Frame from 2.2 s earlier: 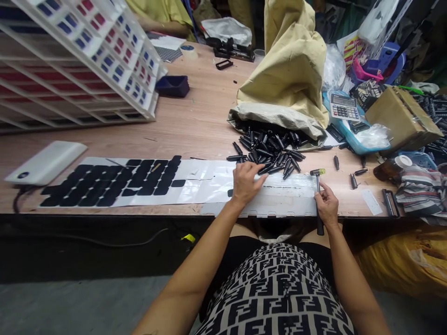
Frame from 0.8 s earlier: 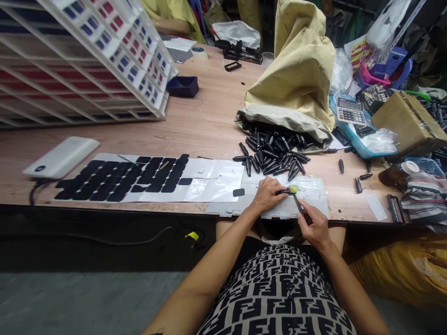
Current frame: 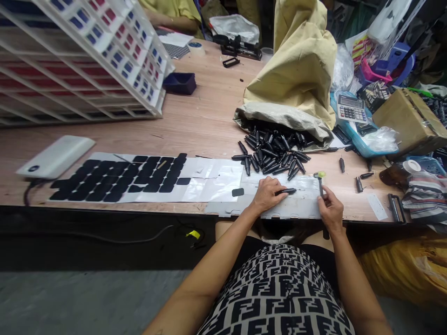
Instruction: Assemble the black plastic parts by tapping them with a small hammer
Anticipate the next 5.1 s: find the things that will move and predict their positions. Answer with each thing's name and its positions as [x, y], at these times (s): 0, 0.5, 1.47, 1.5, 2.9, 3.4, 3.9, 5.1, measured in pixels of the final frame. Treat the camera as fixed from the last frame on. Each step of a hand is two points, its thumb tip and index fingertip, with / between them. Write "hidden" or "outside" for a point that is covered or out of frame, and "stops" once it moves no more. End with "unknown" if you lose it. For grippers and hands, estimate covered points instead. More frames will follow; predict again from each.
small hammer with yellow tip: [323, 200] [326, 200] [325, 200] [325, 200] [306, 204] [325, 199] stops
black tapered plastic part: [286, 192] [286, 225] hidden hidden hidden hidden hidden hidden
black tapered plastic part: [280, 171] [280, 171] [279, 172] [280, 176] [288, 190] [289, 197] hidden hidden
black tapered plastic part: hidden hidden hidden hidden [272, 169] [272, 169] [272, 169] [277, 178]
left hand: [287, 193]/[287, 190] [284, 228]/[288, 223] [277, 178]/[276, 174] [278, 180]/[278, 177] [284, 194]/[284, 189] [286, 201]/[284, 198] [282, 208]/[281, 203] [278, 182]/[276, 179]
right hand: [319, 197]/[321, 186] [322, 194]/[325, 185] [323, 195]/[325, 186] [323, 195]/[325, 186] [305, 207]/[304, 194] [322, 193]/[325, 184] stops

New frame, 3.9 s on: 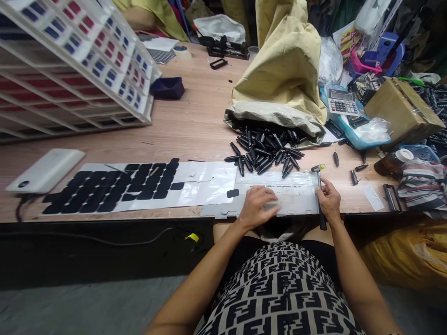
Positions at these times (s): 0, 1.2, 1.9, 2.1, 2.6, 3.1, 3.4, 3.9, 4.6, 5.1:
small hammer with yellow tip: [321, 194] [320, 194] [300, 202] [295, 204] [301, 203] [321, 194] [321, 195] [321, 195] [315, 199] [298, 203]
black tapered plastic part: [265, 167] [271, 176] [280, 187] [279, 186] [281, 186] [283, 192] [278, 222] hidden hidden hidden
black tapered plastic part: hidden hidden [287, 171] [287, 171] [287, 171] [287, 171] [287, 171] [289, 171] [285, 187] [281, 186]
left hand: [277, 205]/[276, 200] [272, 179]/[271, 177] [281, 189]/[282, 185] [281, 188]/[282, 184] [281, 188]/[282, 184] [282, 196]/[284, 192] [283, 225]/[286, 216] [291, 175]/[289, 173] [283, 190]/[282, 185] [283, 189]/[282, 185]
right hand: [317, 188]/[319, 179] [318, 189]/[319, 180] [298, 206]/[296, 192] [296, 207]/[291, 194] [300, 204]/[297, 192] [318, 188]/[320, 179] [318, 188]/[319, 179] [318, 189]/[320, 180] [311, 196]/[311, 184] [299, 206]/[294, 193]

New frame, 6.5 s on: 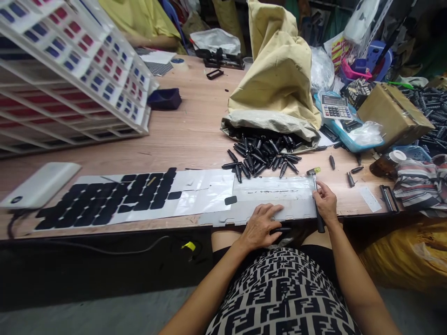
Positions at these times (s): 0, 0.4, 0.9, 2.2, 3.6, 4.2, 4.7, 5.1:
small hammer with yellow tip: [317, 195] [317, 196] [317, 198] [317, 197] [294, 205] [310, 191] stops
black tapered plastic part: [283, 169] [283, 169] [283, 169] [279, 190] [276, 188] [279, 187] [282, 214] [280, 233]
left hand: [280, 232]/[280, 229] [283, 232]/[277, 230] [286, 174]/[282, 171] [279, 193]/[279, 189] [280, 190]/[282, 185] [280, 190]/[281, 184] [281, 218]/[283, 213] [281, 237]/[280, 231]
right hand: [314, 190]/[316, 181] [314, 191]/[315, 182] [314, 192]/[314, 183] [314, 191]/[316, 183] [291, 206]/[288, 193] [305, 189]/[307, 179] stops

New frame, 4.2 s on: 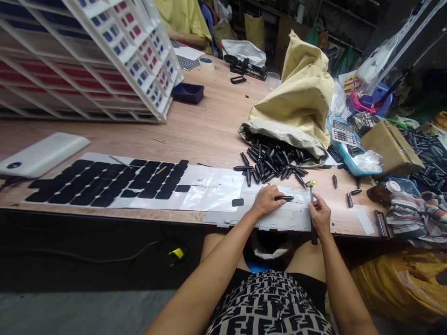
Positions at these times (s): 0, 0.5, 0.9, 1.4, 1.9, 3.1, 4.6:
small hammer with yellow tip: [313, 207] [313, 208] [312, 208] [313, 207] [313, 209] [302, 220] [318, 209]
black tapered plastic part: [284, 198] [286, 226] [281, 245] hidden hidden hidden hidden
black tapered plastic part: [300, 181] [300, 181] [300, 181] [301, 183] [287, 205] [285, 202] hidden
left hand: [284, 201]/[286, 196] [284, 229]/[286, 224] [280, 248]/[280, 242] [301, 181]/[303, 183] [284, 206]/[286, 202] [286, 206]/[286, 201] [252, 178]/[247, 179]
right hand: [309, 204]/[311, 195] [311, 202]/[312, 194] [311, 202]/[312, 193] [311, 203]/[312, 194] [311, 202]/[312, 194] [301, 221]/[299, 207] [317, 204]/[319, 195]

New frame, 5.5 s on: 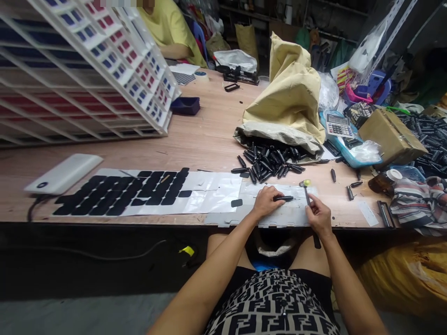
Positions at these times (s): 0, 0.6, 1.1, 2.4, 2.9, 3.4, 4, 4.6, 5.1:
small hammer with yellow tip: [310, 209] [301, 215] [317, 201] [316, 202] [316, 201] [300, 214] [304, 212] [319, 202] [319, 201]
black tapered plastic part: [252, 177] [252, 177] [252, 177] [248, 179] [285, 197] [281, 196] [285, 196] [288, 212] hidden
left hand: [283, 201]/[283, 197] [283, 201]/[284, 197] [283, 201]/[283, 198] [251, 184]/[247, 186] [282, 200]/[282, 196] [282, 198]/[283, 194] [282, 198]/[284, 194] [283, 215]/[285, 210] [271, 209]/[274, 203]
right hand: [307, 206]/[307, 194] [298, 218]/[295, 204] [314, 196]/[315, 188] [315, 197]/[315, 189] [314, 197]/[315, 188] [297, 216]/[293, 202] [302, 213]/[299, 200] [317, 197]/[317, 188] [317, 197]/[317, 188]

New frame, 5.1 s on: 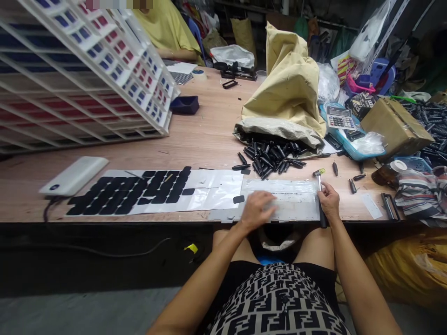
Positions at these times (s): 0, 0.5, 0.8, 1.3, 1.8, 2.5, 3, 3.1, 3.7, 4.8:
small hammer with yellow tip: [321, 195] [320, 196] [321, 197] [303, 202] [300, 203] [318, 192] [318, 193] [317, 193] [317, 194] [298, 208]
black tapered plastic part: [240, 167] [244, 169] [285, 190] [284, 189] [283, 188] [285, 190] hidden hidden hidden hidden
black tapered plastic part: hidden hidden hidden hidden hidden [257, 169] [257, 169] [257, 169] [256, 169] [279, 191]
left hand: [273, 204]/[276, 198] [247, 173]/[245, 171] [283, 192]/[283, 188] [284, 192]/[282, 188] [284, 191]/[283, 188] [284, 194]/[283, 190] [289, 234]/[288, 223] [285, 210]/[282, 205] [261, 170]/[258, 170] [283, 193]/[284, 189]
right hand: [319, 191]/[319, 183] [319, 192]/[319, 183] [319, 192]/[319, 183] [301, 202]/[299, 190] [297, 205]/[293, 192] [315, 188]/[316, 180] [315, 189]/[316, 180] [315, 189]/[316, 181] [316, 190]/[316, 181] [295, 210]/[292, 196]

